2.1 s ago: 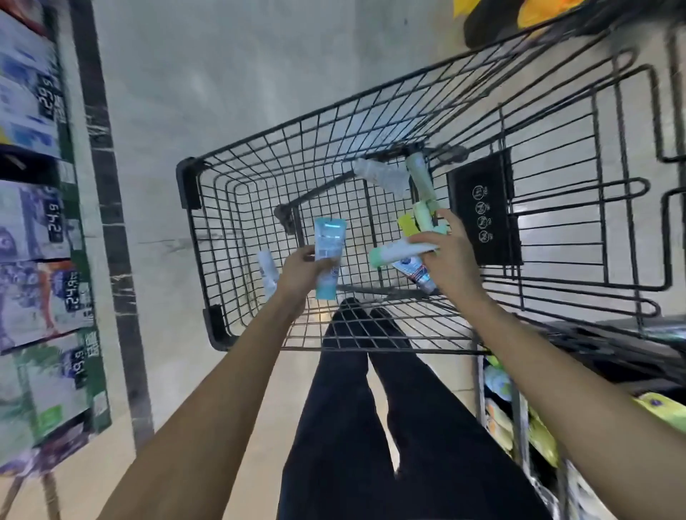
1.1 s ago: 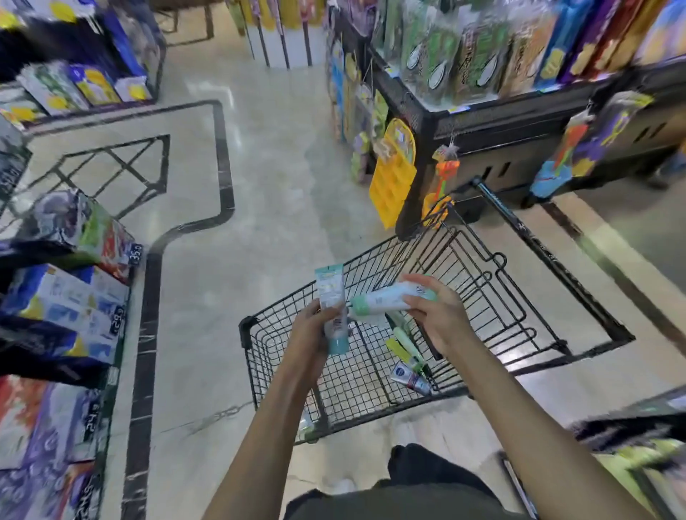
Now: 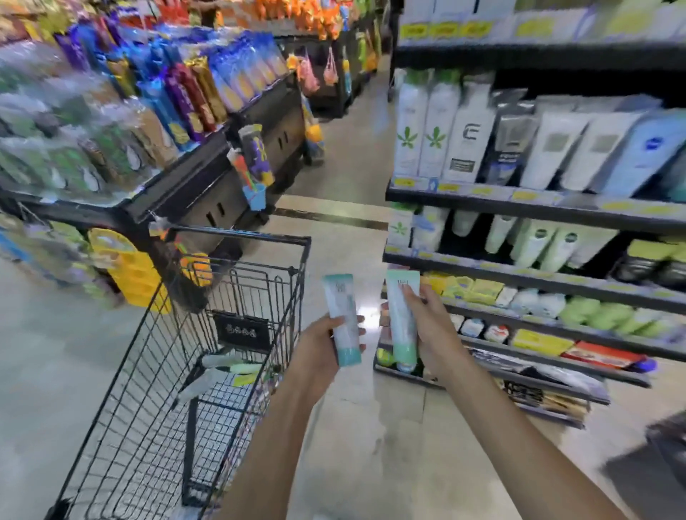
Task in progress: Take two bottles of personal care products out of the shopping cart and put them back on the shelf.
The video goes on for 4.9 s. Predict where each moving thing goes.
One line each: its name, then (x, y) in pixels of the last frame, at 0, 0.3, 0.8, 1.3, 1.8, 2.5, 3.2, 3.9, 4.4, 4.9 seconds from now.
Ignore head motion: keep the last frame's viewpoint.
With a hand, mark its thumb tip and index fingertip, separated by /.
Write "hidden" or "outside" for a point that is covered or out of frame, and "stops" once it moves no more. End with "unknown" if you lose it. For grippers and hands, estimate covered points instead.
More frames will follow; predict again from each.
light blue tube with teal cap: (343, 317) (449, 327) (552, 326) (574, 299) (612, 275) (676, 256) (642, 244) (660, 248) outside outside
pale mint tube with green cap: (403, 317) (523, 333) (635, 352) (649, 313) (682, 286) outside outside stops
left hand: (350, 324)/(354, 312) (471, 339)/(460, 320) (569, 337)/(564, 319) (590, 308)/(581, 288) (628, 283)/(619, 263) outside/(684, 243) (662, 252)/(648, 234) outside/(659, 233) outside outside
right hand: (403, 286)/(399, 288) (506, 333)/(511, 314) (615, 339)/(619, 323) (624, 310)/(633, 296) (653, 284)/(667, 272) outside (665, 178)/(679, 166) outside outside outside

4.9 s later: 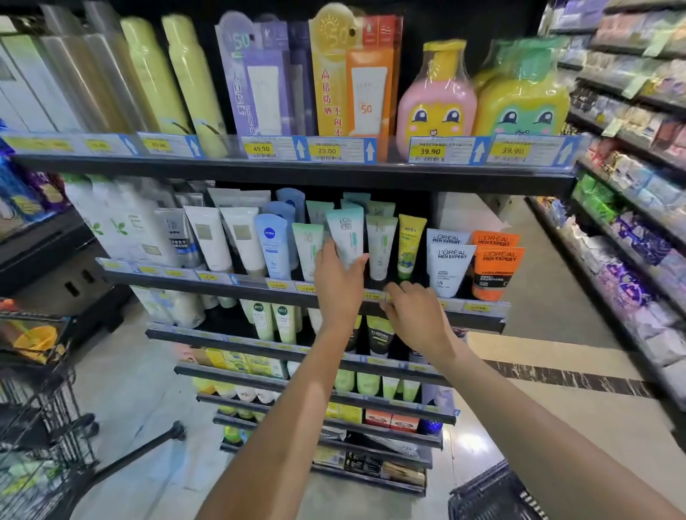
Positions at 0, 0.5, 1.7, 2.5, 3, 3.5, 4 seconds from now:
light blue tube with teal cap: (347, 238) (350, 240) (347, 256) stops
left hand: (365, 251)/(346, 243) (364, 261)/(343, 253) (248, 373)/(238, 363) outside outside outside outside
right hand: (386, 305)/(391, 296) (388, 311)/(392, 296) (283, 387)/(286, 367) outside outside outside outside

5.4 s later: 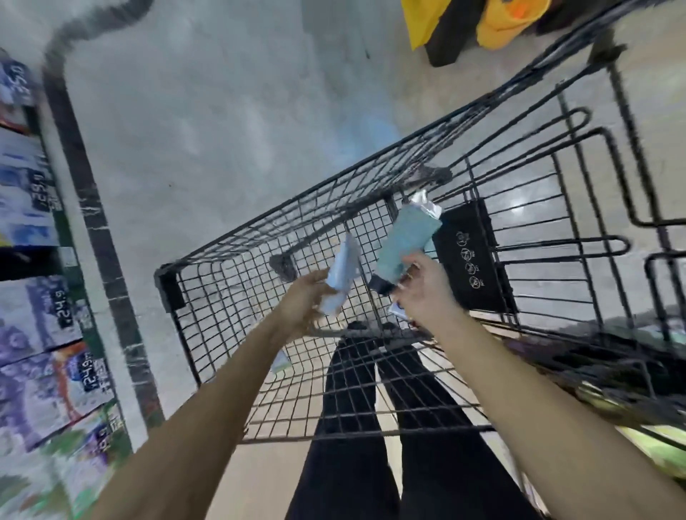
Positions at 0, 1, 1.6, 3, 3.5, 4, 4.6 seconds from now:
white tube: (340, 274) outside outside outside outside outside outside
sage green tube with black cap: (405, 244) outside outside outside outside outside outside
left hand: (336, 294)/(333, 280) outside outside outside outside outside outside
right hand: (396, 260)/(397, 255) outside outside outside outside outside outside

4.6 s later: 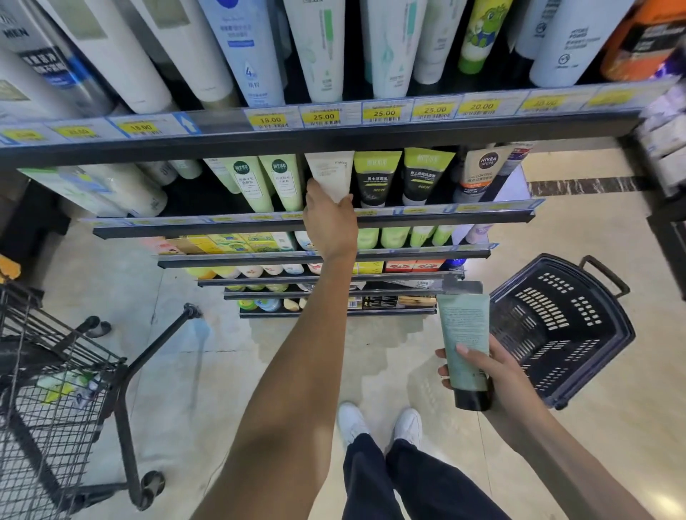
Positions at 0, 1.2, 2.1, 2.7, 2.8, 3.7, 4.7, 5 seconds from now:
sage green tube with black cap: (466, 345) (313, 343) (153, 288) (129, 206) (123, 205) (141, 185) stops
left hand: (348, 197)/(319, 189) (215, 329)/(200, 320) (124, 282)/(113, 269) (149, 232)/(143, 218) (147, 228)/(144, 219) (146, 232)/(145, 215) (145, 240)/(145, 215) (85, 263)/(86, 240)
right hand: (456, 349)/(453, 328) (313, 348)/(316, 301) (154, 305)/(182, 273) (135, 225)/(168, 200) (132, 222)/(165, 196) (150, 197)/(173, 170) (166, 213)/(194, 187) (127, 264)/(147, 244)

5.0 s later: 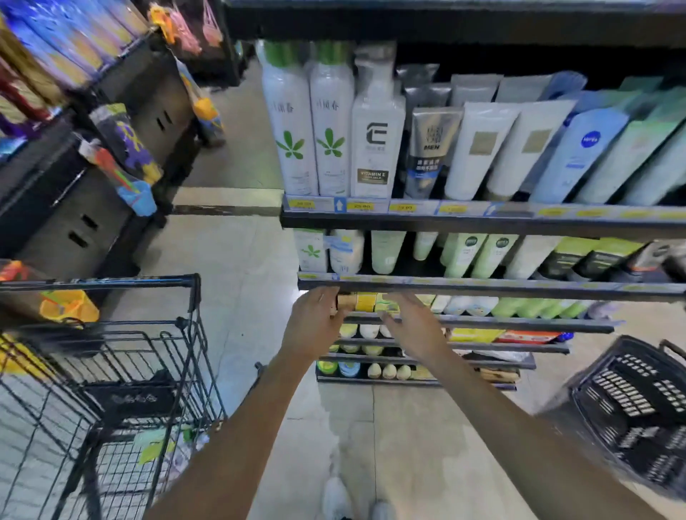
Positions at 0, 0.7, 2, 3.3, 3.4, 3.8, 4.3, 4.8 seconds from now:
yellow tube with green cap: (156, 450) (156, 450) (156, 450) (118, 465) (91, 474) outside outside (207, 438)
silver Nivea Men tube: hidden hidden (138, 459) (150, 466) (133, 462) (41, 447) (37, 433) (292, 423)
left hand: (343, 309)/(335, 290) outside (118, 473)/(104, 468) (112, 469)/(109, 470) (89, 472)/(87, 476) outside outside (215, 437)/(211, 419)
right hand: (381, 312)/(385, 297) (147, 501)/(137, 461) (143, 451)/(151, 439) (155, 479)/(159, 459) (136, 478)/(138, 459) (25, 476)/(44, 444) (22, 463)/(34, 428) (275, 441)/(282, 408)

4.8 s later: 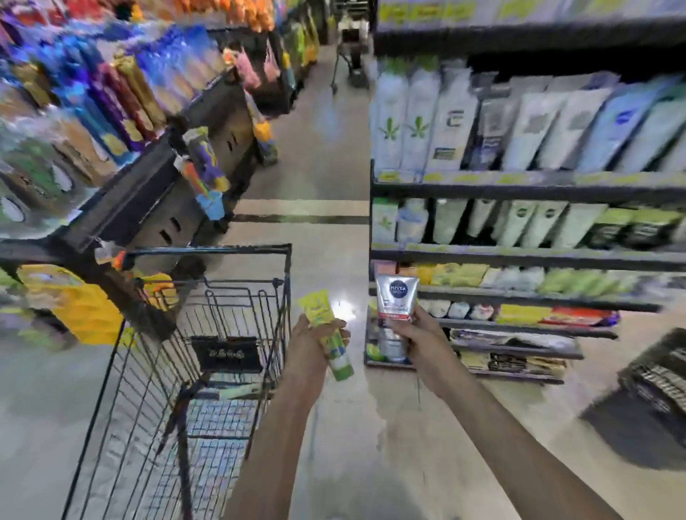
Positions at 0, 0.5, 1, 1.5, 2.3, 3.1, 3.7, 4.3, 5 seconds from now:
yellow tube with green cap: (327, 335) (530, 319) (656, 305) outside outside outside outside outside outside
silver Nivea Men tube: (396, 314) (601, 324) outside outside outside outside outside stops
left hand: (336, 329)/(331, 319) (545, 313)/(540, 304) (675, 298)/(665, 291) outside outside outside outside outside outside
right hand: (384, 326)/(385, 309) (587, 332)/(583, 315) outside outside outside outside outside outside outside

